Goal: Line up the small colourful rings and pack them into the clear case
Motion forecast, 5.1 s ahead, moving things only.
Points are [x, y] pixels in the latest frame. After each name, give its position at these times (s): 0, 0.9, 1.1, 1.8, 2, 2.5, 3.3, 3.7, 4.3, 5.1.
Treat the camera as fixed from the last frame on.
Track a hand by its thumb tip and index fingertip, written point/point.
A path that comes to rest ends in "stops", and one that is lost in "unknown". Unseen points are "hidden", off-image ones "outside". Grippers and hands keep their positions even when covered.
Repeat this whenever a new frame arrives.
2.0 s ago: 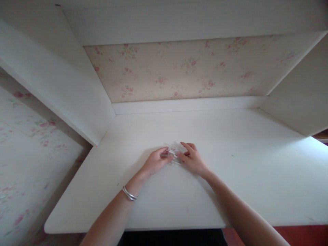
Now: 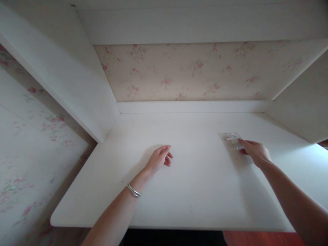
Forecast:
left hand: [169, 147]/[172, 147] [174, 152]/[175, 156] [175, 153]/[175, 157] stops

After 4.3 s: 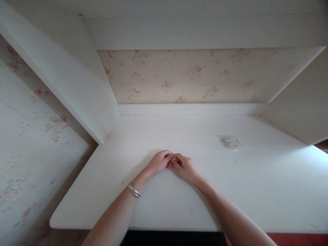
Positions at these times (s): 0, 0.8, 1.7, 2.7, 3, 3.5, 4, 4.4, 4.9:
clear plastic case: [230, 143] [230, 143] [230, 143] [230, 143] [230, 143] [230, 143] [226, 141] [221, 143] [202, 145]
clear plastic case lid: [230, 141] [230, 141] [230, 141] [230, 141] [230, 141] [230, 141] [227, 139] [221, 141] [202, 143]
left hand: [176, 154]/[175, 160] [175, 154]/[174, 160] [174, 154]/[174, 161] [174, 154]/[174, 161] [174, 154]/[174, 161] [174, 155]/[175, 160] [176, 157]/[176, 160] [176, 158]/[176, 160] [178, 160]/[176, 158]
right hand: [173, 161]/[169, 160] [173, 161]/[170, 160] [173, 161]/[170, 161] [173, 161]/[170, 161] [173, 162]/[170, 161] [174, 160]/[171, 160] [216, 143]/[218, 139] [215, 143]/[221, 138] [197, 147]/[202, 140]

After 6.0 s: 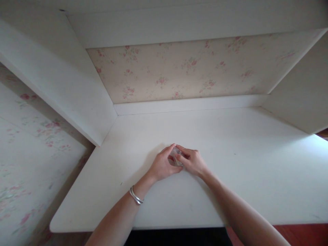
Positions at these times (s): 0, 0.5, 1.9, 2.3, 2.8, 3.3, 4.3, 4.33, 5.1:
clear plastic case: [175, 157] [174, 159] [148, 127] [139, 121] [174, 145] [176, 149] [177, 154] [177, 154] [172, 147]
clear plastic case lid: [176, 154] [177, 154] [183, 146] [188, 143] [187, 146] [179, 147] [177, 151] [177, 151] [172, 144]
bunch of small colourful rings: hidden [175, 162] [145, 130] stops
left hand: [182, 168]/[177, 144] [181, 168]/[175, 145] [141, 132]/[150, 123] [142, 129]/[141, 115] [177, 154]/[168, 135] [183, 163]/[174, 140] [172, 146]/[174, 145] [172, 146]/[174, 145] [173, 148]/[165, 138]
right hand: [178, 155]/[174, 147] [182, 150]/[179, 146] [183, 148]/[179, 144] [185, 146]/[182, 140] [181, 150]/[184, 137] [177, 151]/[179, 138] [183, 146]/[179, 145] [182, 146]/[179, 146] [181, 146]/[179, 141]

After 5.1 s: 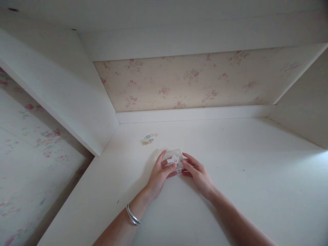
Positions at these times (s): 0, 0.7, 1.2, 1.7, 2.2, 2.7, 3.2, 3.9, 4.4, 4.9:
clear plastic case: [174, 163] [218, 149] [243, 152] stops
clear plastic case lid: [174, 159] [218, 146] [242, 148] stops
left hand: [175, 163]/[167, 151] [173, 162]/[173, 157] [176, 163]/[177, 163] [176, 163]/[178, 164] [176, 163]/[178, 165] [175, 160]/[177, 162] [176, 162]/[179, 165] [177, 167]/[179, 170] [174, 166]/[178, 168] [175, 167]/[178, 167]
right hand: [184, 161]/[181, 154] [226, 150]/[225, 146] [252, 150]/[251, 149] [257, 150]/[255, 149] [182, 189]/[176, 189] [176, 190]/[174, 195] [176, 183]/[172, 186] [178, 179]/[174, 180] [177, 181]/[175, 180] [177, 183]/[176, 184]

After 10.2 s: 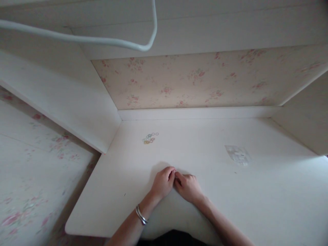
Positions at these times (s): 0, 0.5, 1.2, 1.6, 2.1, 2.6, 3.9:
bunch of small colourful rings: [150, 138] [150, 138] [151, 135] [163, 138] [180, 142] [177, 144] [176, 144]
left hand: [174, 172]/[177, 172] [174, 172]/[177, 172] [153, 139]/[150, 134] [164, 140]/[162, 134] [182, 146]/[182, 143] [164, 165]/[166, 167] [164, 167]/[166, 167]
right hand: [176, 179]/[174, 178] [176, 179]/[175, 179] [175, 178]/[173, 178] [175, 178]/[174, 178] [175, 178]/[174, 179] [177, 171]/[174, 172] [182, 153]/[177, 149]

